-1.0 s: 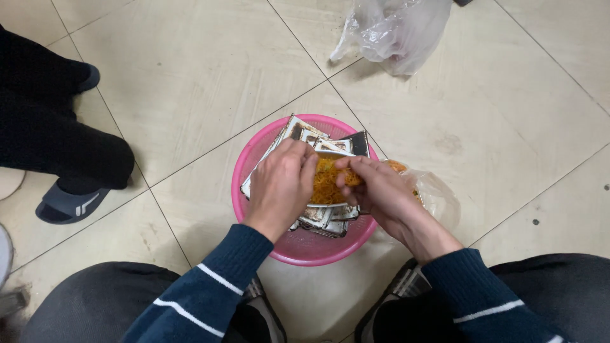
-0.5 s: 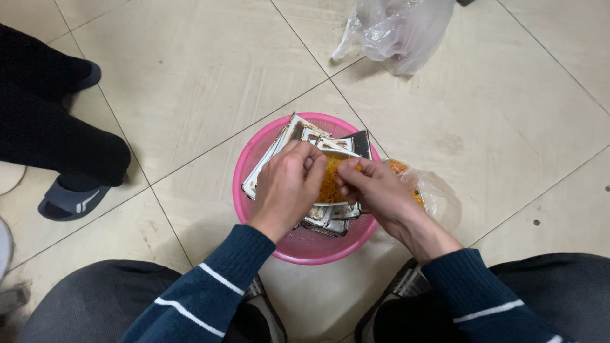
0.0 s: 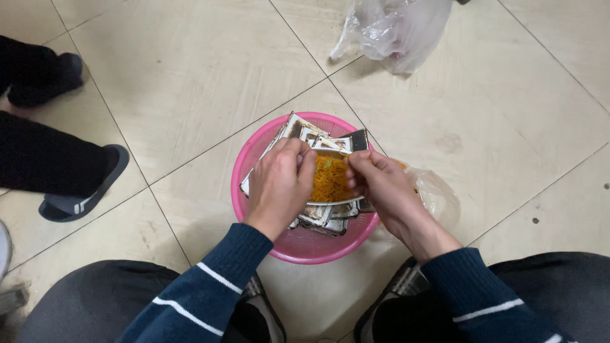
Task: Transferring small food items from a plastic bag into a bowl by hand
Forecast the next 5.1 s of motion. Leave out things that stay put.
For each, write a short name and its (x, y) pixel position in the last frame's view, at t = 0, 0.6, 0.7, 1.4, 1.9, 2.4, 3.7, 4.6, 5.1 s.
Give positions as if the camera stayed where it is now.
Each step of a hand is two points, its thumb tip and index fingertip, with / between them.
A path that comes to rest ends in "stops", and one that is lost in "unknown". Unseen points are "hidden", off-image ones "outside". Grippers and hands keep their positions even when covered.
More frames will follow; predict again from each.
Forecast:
clump of orange shredded food: (355, 171) (358, 169) (358, 168) (344, 170) (342, 168) (339, 167) (353, 165) (335, 171) (337, 167)
left hand: (312, 156)/(309, 162) (311, 161)/(315, 159) (312, 161)/(315, 158) (334, 179)/(338, 164) (331, 173)/(328, 171) (332, 171)/(329, 171) (311, 152)/(310, 158) (326, 169)/(326, 170) (324, 166)/(321, 171)
right hand: (352, 157)/(347, 163) (345, 164)/(345, 172) (345, 164)/(346, 171) (352, 155)/(337, 150) (347, 167)/(334, 157) (343, 164)/(337, 158) (357, 160)/(347, 158) (341, 171)/(336, 157) (342, 167)/(337, 161)

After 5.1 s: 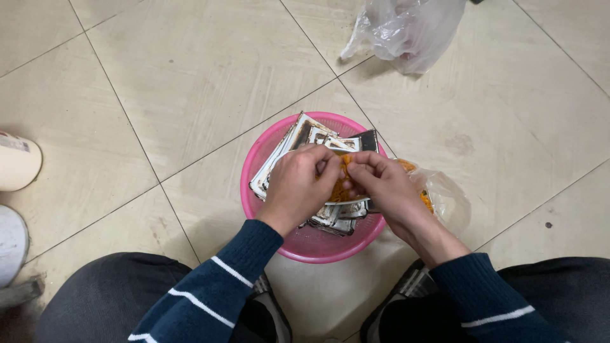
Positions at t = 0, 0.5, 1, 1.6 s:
clump of orange shredded food: (346, 167) (345, 169) (358, 160) (368, 158)
right hand: (351, 167)/(346, 161) (345, 171)/(345, 166) (364, 158)/(359, 155) (377, 156)/(373, 152)

